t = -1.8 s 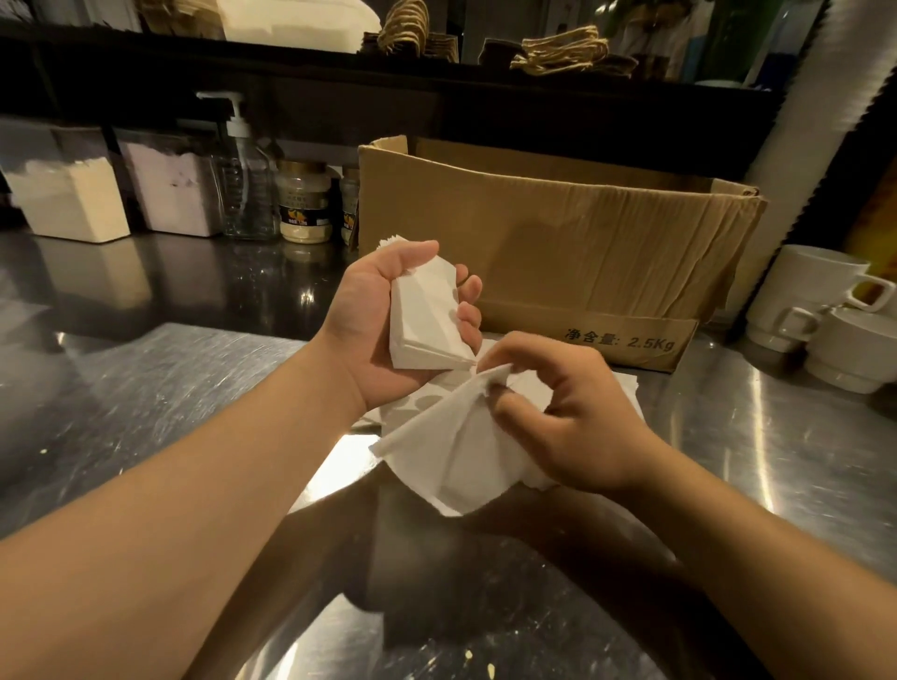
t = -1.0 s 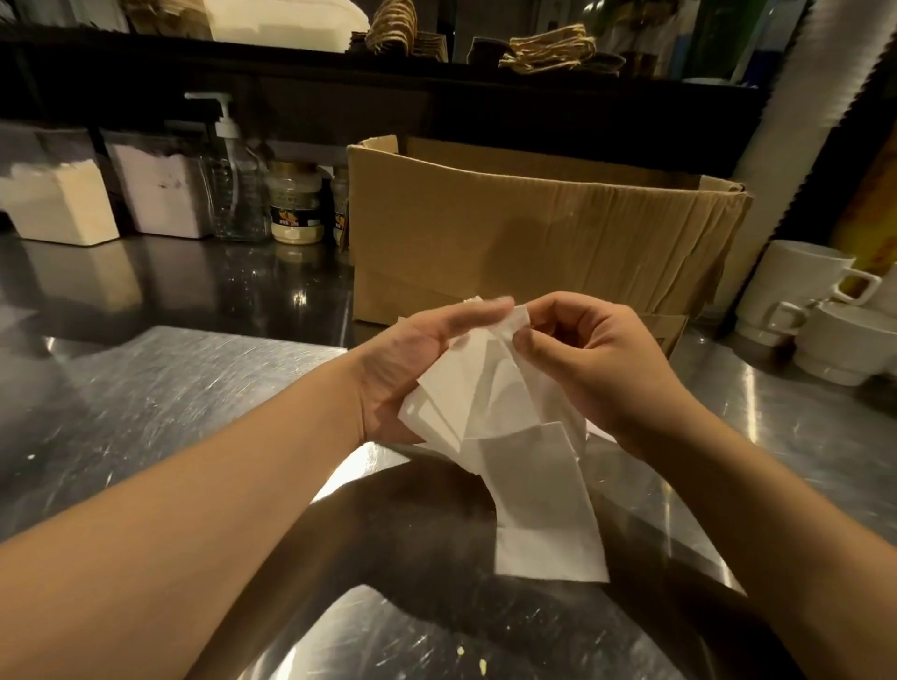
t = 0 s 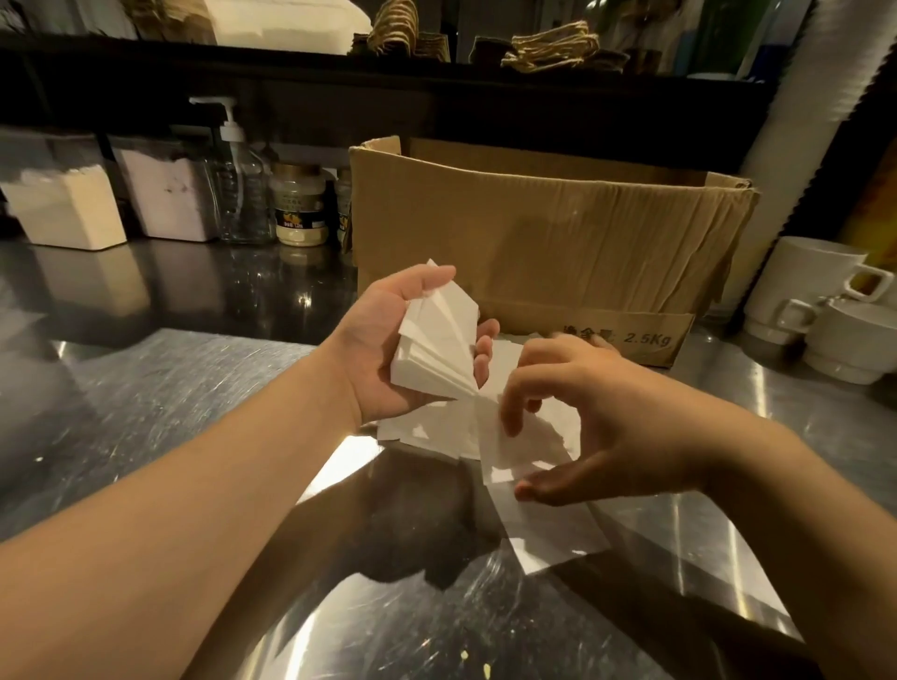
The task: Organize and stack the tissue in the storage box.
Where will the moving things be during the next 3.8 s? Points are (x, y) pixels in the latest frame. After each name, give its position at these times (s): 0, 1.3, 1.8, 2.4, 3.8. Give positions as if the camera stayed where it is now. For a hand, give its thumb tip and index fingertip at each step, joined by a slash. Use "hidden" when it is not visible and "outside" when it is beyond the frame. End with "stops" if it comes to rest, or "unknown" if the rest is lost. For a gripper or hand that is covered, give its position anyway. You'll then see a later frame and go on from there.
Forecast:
stack of folded white tissues: (436, 336) (481, 376) (470, 364) (432, 323) (448, 339)
white tissue sheet: (544, 516) (488, 374) (477, 367) hidden hidden
white tissue sheet: hidden hidden hidden (514, 431) (512, 392)
left hand: (463, 282)/(483, 315) (515, 328)/(552, 333) (503, 320)/(534, 333) (444, 264)/(477, 279) (485, 307)/(508, 305)
right hand: (501, 492)/(496, 434) (468, 449)/(500, 258) (525, 337)/(536, 256) (493, 476)/(483, 411) (543, 351)/(527, 355)

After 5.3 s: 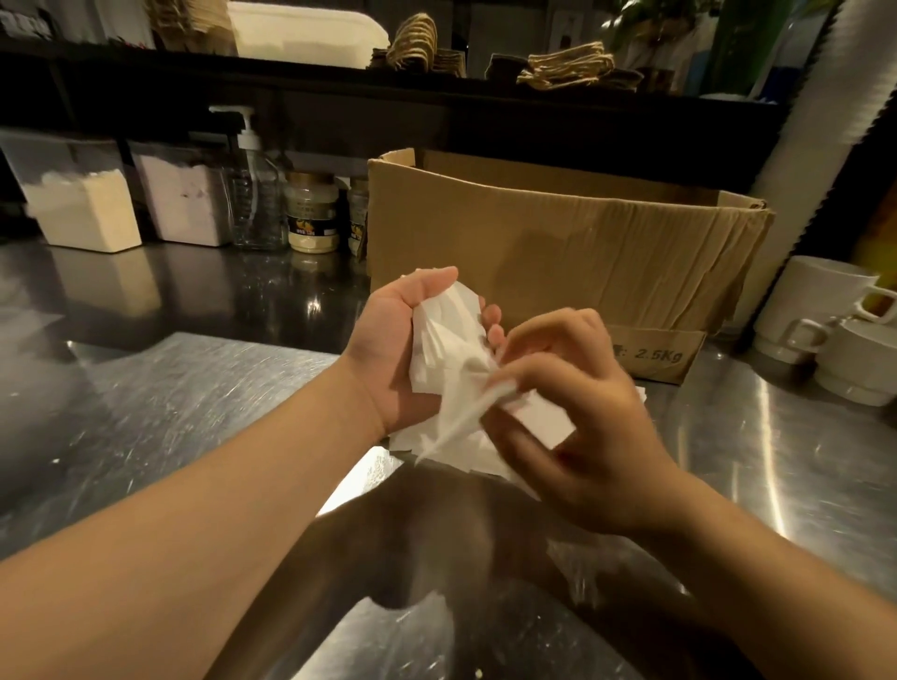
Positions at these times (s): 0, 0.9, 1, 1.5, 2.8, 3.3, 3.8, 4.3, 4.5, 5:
stack of folded white tissues: (444, 336) (472, 367) (470, 363) (472, 363) (429, 311) stops
white tissue sheet: (462, 395) (486, 361) (483, 359) (480, 356) hidden hidden hidden hidden hidden hidden
left hand: (464, 277)/(491, 299) (500, 301)/(533, 332) (495, 299)/(525, 328) (507, 313)/(527, 331) (435, 251)/(463, 269) (438, 252)/(466, 270) stops
right hand: (483, 403)/(483, 390) (502, 380)/(508, 362) (490, 404)/(490, 380) (488, 406)/(484, 397) (460, 417)/(439, 387) (463, 404)/(452, 365) (461, 414)/(450, 406) (462, 424)/(452, 419) (471, 412)/(455, 406) (472, 433)/(454, 417)

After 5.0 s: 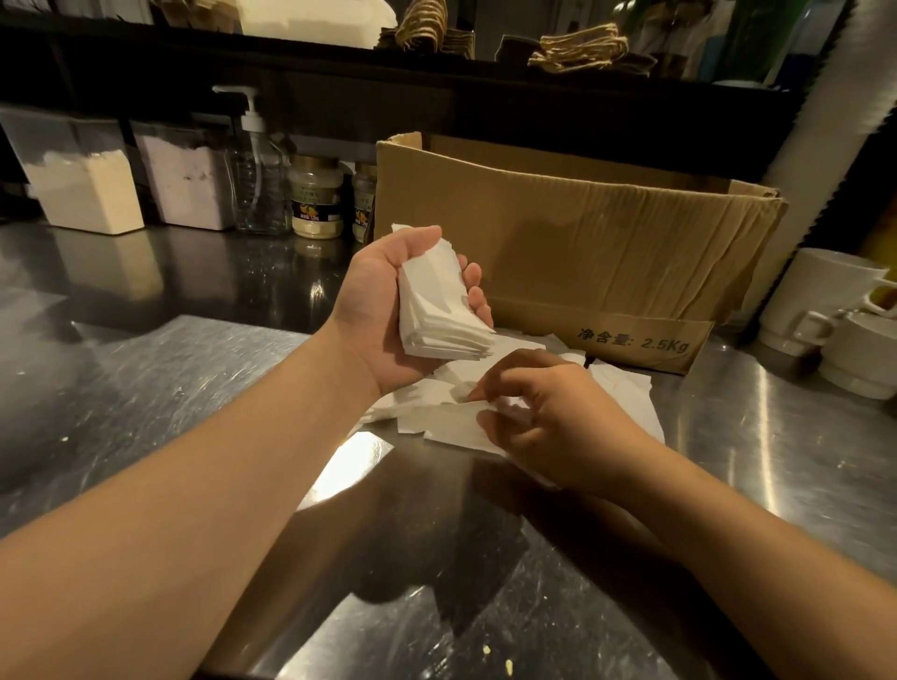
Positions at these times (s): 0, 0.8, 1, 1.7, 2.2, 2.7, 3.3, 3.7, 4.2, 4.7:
stack of folded white tissues: (437, 299) (473, 395) (485, 406) (467, 339) (466, 339) (478, 360) (502, 378) (502, 371) (488, 353) (486, 352)
white tissue sheet: (448, 407) (499, 404) (500, 402) (477, 333) hidden hidden hidden hidden hidden hidden
white tissue sheet: hidden (575, 432) (588, 435) (561, 416) (562, 420) (551, 386) (521, 375) (510, 369) (493, 347) hidden
white tissue sheet: hidden (592, 490) (610, 486) (566, 493) (566, 493) (566, 493) (566, 493) (566, 493) (566, 493) (590, 495)
left hand: (449, 240)/(475, 258) (538, 332)/(548, 365) (553, 324)/(578, 374) (493, 296)/(515, 309) (499, 295)/(517, 313) (525, 319)/(559, 335) (551, 346)/(573, 339) (543, 343)/(559, 332) (513, 315)/(538, 318) (509, 315)/(534, 318)
right hand: (479, 418)/(461, 402) (546, 357)/(535, 349) (542, 353)/(532, 328) (592, 338)/(587, 360) (573, 432)/(562, 410) (588, 334)/(566, 331) (524, 381)/(538, 271) (532, 360)/(548, 258) (586, 461)/(627, 461) (601, 448)/(593, 437)

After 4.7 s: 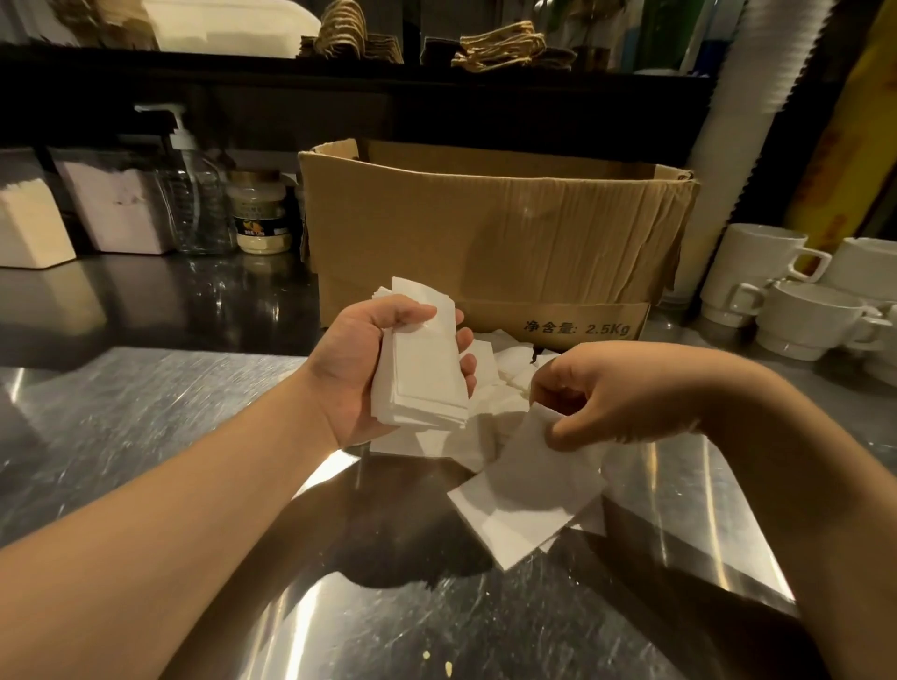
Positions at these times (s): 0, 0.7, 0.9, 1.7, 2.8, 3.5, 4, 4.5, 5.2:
stack of folded white tissues: (421, 356) (405, 337) (406, 338) (390, 327) (387, 325) (409, 360) (434, 395) (446, 391) (486, 480)
white tissue sheet: (526, 487) (490, 454) (490, 453) (507, 385) (389, 315) hidden hidden hidden hidden
white tissue sheet: hidden hidden hidden hidden (477, 415) (470, 396) (455, 388) hidden hidden
left hand: (435, 317)/(469, 317) (408, 289)/(447, 293) (409, 290)/(446, 295) (390, 278)/(429, 276) (383, 274)/(417, 278) (434, 314)/(469, 319) (455, 300)/(494, 335) (448, 348)/(493, 355) (498, 590)/(469, 407)
right hand: (540, 439)/(531, 429) (505, 377)/(498, 366) (511, 370)/(504, 365) (515, 350)/(506, 371) (486, 386)/(505, 393) (505, 338)/(486, 335) (468, 335)/(470, 317) (476, 382)/(478, 334) (479, 535)/(551, 382)

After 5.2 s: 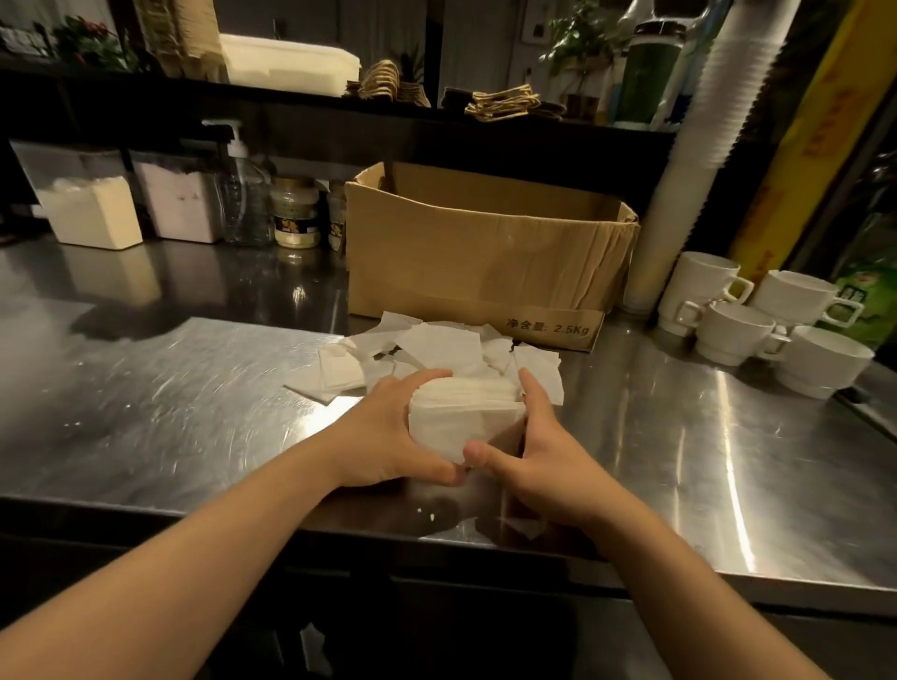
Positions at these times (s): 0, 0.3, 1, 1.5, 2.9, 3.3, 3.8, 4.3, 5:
stack of folded white tissues: (467, 416) (468, 417) (457, 408) (457, 418) (454, 423) (454, 425) (458, 424) (435, 337) (355, 121)
left hand: (468, 477)/(459, 372) (454, 437)/(447, 389) (444, 423)/(437, 378) (454, 451)/(449, 386) (454, 452)/(456, 403) (453, 443)/(452, 407) (456, 436)/(455, 401) (428, 369)/(435, 341) (356, 164)/(361, 139)
right hand: (459, 444)/(516, 360) (480, 425)/(491, 381) (472, 430)/(472, 385) (462, 439)/(472, 370) (457, 447)/(468, 395) (460, 447)/(463, 406) (468, 449)/(467, 415) (435, 320)/(438, 295) (343, 87)/(351, 76)

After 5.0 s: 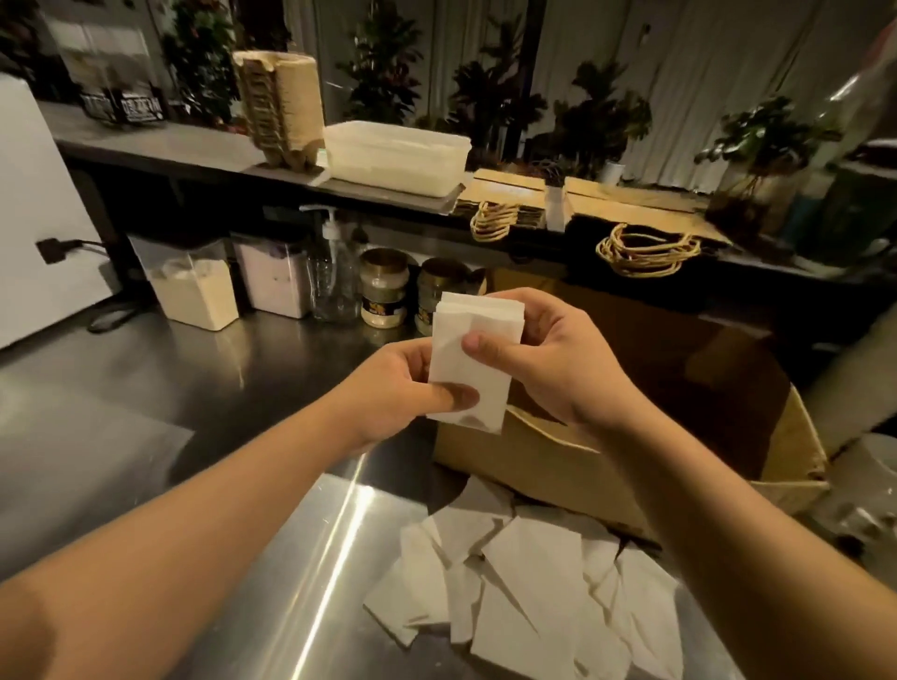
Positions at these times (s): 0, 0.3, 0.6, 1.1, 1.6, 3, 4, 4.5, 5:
stack of folded white tissues: (474, 362) (438, 239) (405, 143) (403, 69) (427, 97) (368, 129) (358, 127) stops
left hand: (468, 402)/(477, 366) (434, 280)/(441, 245) (404, 177)/(409, 145) (399, 81)/(403, 62) (422, 94)/(419, 100) (355, 116)/(364, 98) (390, 82)/(390, 115) (461, 185)/(451, 218) (498, 409)/(486, 443)
right hand: (467, 345)/(475, 310) (427, 201)/(436, 177) (383, 78)/(395, 74) (401, 20)/(407, 21) (429, 64)/(435, 74) (377, 122)/(380, 120) (414, 73)/(400, 92) (479, 159)/(466, 193) (538, 418)/(533, 420)

